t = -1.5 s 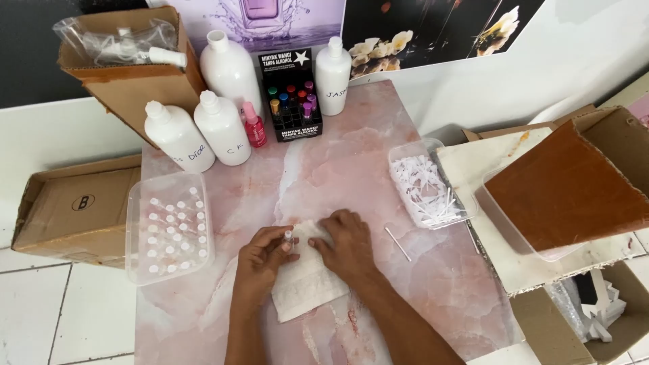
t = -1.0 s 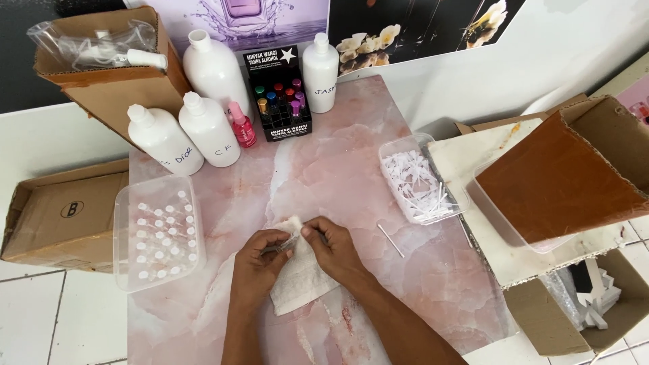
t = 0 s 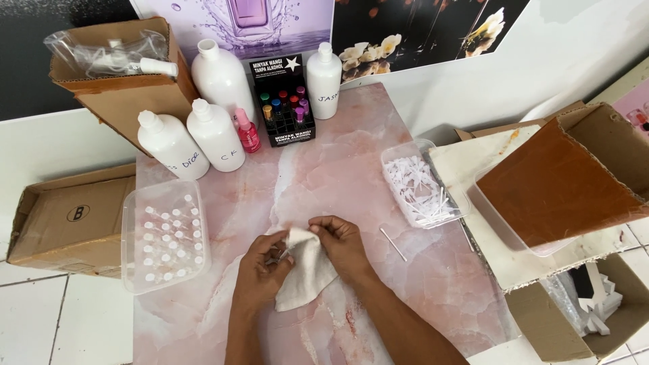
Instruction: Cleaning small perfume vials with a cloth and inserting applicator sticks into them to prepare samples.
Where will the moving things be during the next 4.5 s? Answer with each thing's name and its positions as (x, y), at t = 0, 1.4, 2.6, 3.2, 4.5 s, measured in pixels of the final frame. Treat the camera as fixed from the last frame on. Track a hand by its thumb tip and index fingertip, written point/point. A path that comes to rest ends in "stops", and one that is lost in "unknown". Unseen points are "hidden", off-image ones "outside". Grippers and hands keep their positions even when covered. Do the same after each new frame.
white cloth: (304, 269) (289, 258) stops
small clear glass vial: (278, 254) (276, 247) (287, 243) stops
left hand: (290, 260)/(289, 233) (279, 248)/(281, 238) (287, 244)/(286, 233) (290, 243)/(291, 234) (291, 254)/(288, 241)
right hand: (312, 228)/(308, 222) (294, 250)/(281, 240) (290, 251)/(285, 235) (296, 245)/(288, 234) (298, 249)/(290, 236)

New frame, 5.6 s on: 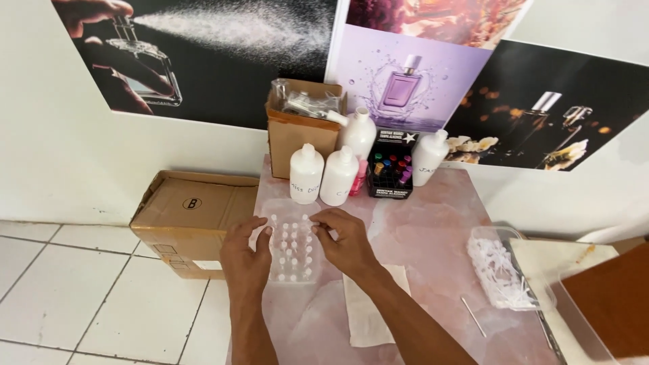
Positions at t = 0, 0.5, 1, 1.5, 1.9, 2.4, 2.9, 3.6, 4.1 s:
small clear glass vial: (318, 226) (290, 215) hidden hidden hidden hidden hidden hidden hidden
left hand: (266, 231)/(267, 221) (261, 238)/(273, 225) (261, 240)/(274, 225) (260, 237)/(275, 223) (260, 237)/(274, 224) (293, 232)/(292, 217) (414, 269)/(420, 263) (594, 246)/(597, 244) (575, 241)/(578, 242)
right hand: (317, 226)/(308, 219) (295, 214)/(287, 210) (294, 218)/(291, 224) (292, 219)/(289, 226) (289, 214)/(283, 215) (338, 242)/(335, 235) (434, 284)/(432, 278) (573, 260)/(570, 262) (554, 253)/(555, 269)

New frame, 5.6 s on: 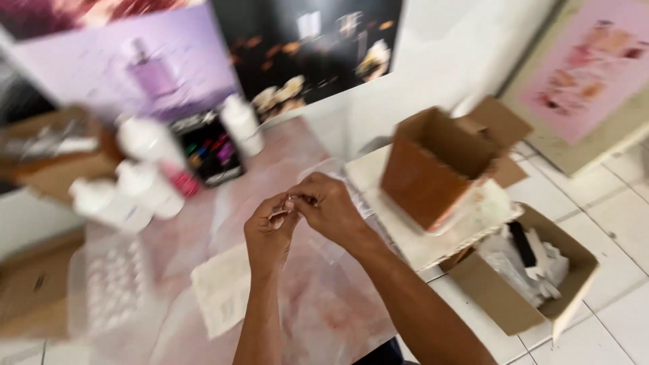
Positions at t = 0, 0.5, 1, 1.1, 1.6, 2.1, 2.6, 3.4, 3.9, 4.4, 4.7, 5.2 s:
white cloth: (223, 289) (237, 295) (235, 292) (233, 292) (228, 294) (231, 295) (234, 294) (234, 295) (235, 295) (235, 295) (236, 298) (241, 295)
small clear glass vial: (285, 208) (217, 296) (216, 297) (213, 296) (208, 298) (209, 298) (211, 298) (216, 298) (215, 300) (214, 297) (217, 297) (227, 293)
left hand: (306, 210)/(293, 194) (227, 297)/(216, 289) (222, 298)/(212, 290) (220, 297)/(210, 289) (208, 302)/(203, 292) (211, 303)/(205, 292) (214, 303)/(210, 293) (220, 302)/(214, 292) (220, 303)/(214, 292) (220, 298)/(213, 290) (229, 292)/(217, 285) (235, 295)/(235, 276)
right hand: (293, 201)/(286, 192) (253, 271)/(257, 258) (251, 274)/(253, 274) (248, 274)/(252, 273) (245, 276)/(249, 275) (247, 272)/(249, 272) (251, 269)/(254, 269) (252, 270)/(251, 271) (240, 275)/(245, 264) (238, 276)/(243, 271) (243, 279)/(243, 275) (236, 280)/(233, 270)

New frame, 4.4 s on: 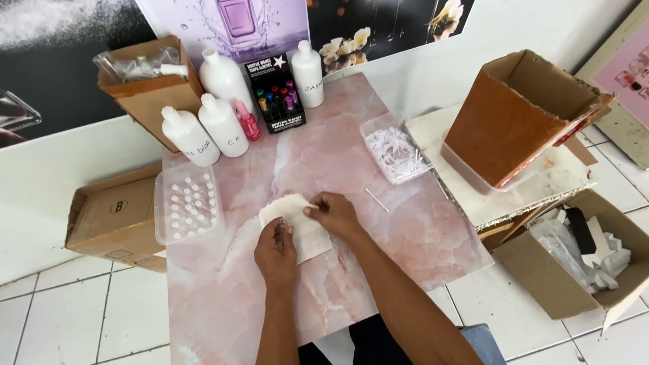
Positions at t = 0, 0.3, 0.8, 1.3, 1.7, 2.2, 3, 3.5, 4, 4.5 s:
small clear glass vial: (281, 226) (283, 228) (293, 225) (285, 219) (281, 216) (289, 207) (280, 213) (284, 208) hidden hidden
left hand: (287, 229)/(280, 220) (294, 224)/(283, 217) (300, 228)/(301, 211) (294, 215)/(298, 216) (285, 223)/(283, 203) (296, 212)/(289, 195) (291, 214)/(273, 193) (290, 209)/(282, 195) (294, 211)/(283, 202) (295, 207)/(294, 199)
right hand: (304, 210)/(308, 207) (309, 214)/(310, 210) (303, 213)/(301, 204) (299, 204)/(293, 200) (296, 212)/(288, 200) (300, 205)/(295, 199) stops

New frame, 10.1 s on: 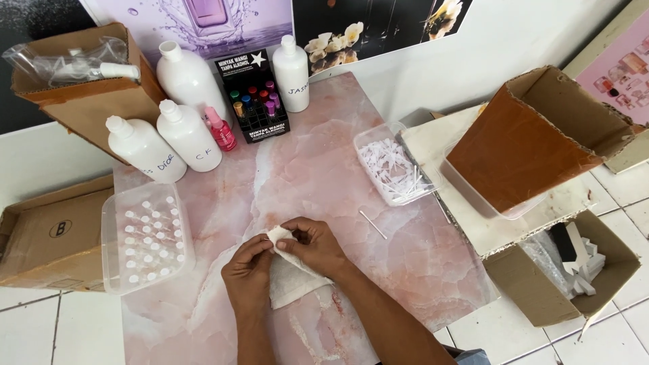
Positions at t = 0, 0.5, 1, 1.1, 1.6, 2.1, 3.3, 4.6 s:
white cloth: (293, 271) (287, 268) (285, 253) (286, 255) (285, 261) (287, 262) (281, 259) (286, 246)
left hand: (276, 248)/(272, 241) (271, 244)/(266, 232) (263, 238)/(263, 234) (271, 242)/(269, 232) (267, 241)/(272, 239) (268, 242)/(261, 227) (273, 245)/(272, 238) (265, 241)/(265, 238)
right hand: (278, 244)/(277, 229) (289, 240)/(274, 231) (288, 225)/(284, 225) (289, 224)/(282, 227) (284, 241)/(277, 238) (284, 238)/(278, 231) (290, 245)/(274, 239) (298, 220)/(290, 224)

